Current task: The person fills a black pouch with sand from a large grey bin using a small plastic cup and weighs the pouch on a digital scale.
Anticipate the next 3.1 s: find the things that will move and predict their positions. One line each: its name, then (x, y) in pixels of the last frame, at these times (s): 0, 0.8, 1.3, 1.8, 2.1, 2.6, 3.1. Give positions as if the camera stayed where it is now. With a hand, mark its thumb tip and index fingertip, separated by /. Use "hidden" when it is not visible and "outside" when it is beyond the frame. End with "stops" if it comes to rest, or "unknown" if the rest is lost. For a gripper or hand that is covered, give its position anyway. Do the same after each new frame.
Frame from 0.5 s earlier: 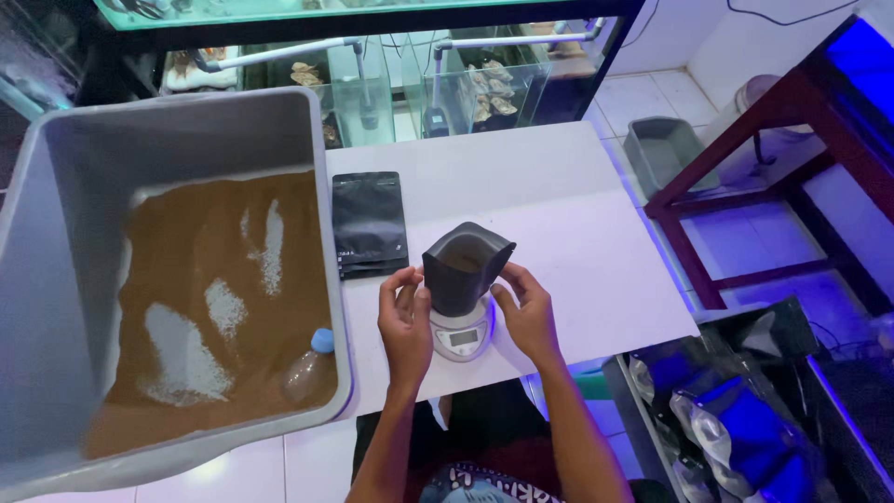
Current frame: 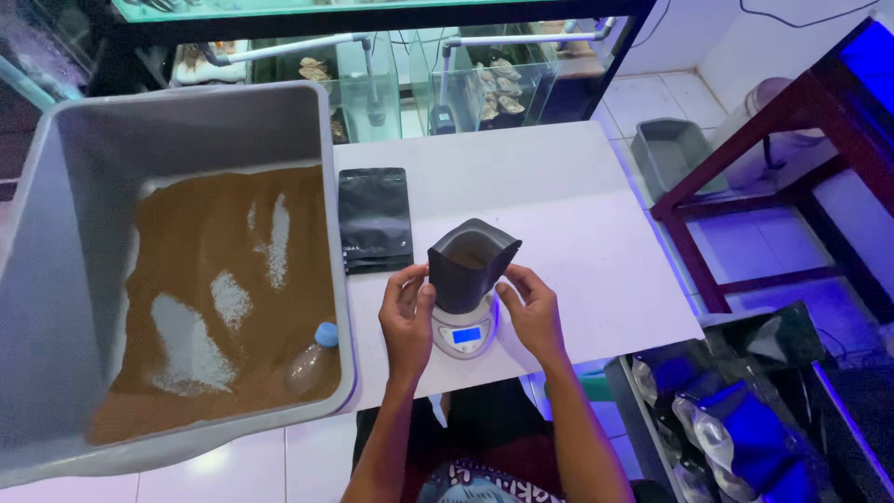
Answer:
black stand-up pouch: (471, 265) (438, 258) (398, 276) (380, 271) (378, 274) (386, 269) (473, 262)
left hand: (430, 287)/(422, 267) (412, 287)/(408, 285) (379, 309)/(346, 284) (383, 311)/(350, 285) (386, 311)/(352, 288) (380, 312)/(349, 278) (430, 278)/(436, 255)
right hand: (497, 284)/(499, 268) (466, 319)/(487, 265) (444, 313)/(476, 240) (428, 296)/(438, 214) (424, 298)/(434, 215) (439, 303)/(466, 258) (463, 300)/(477, 263)

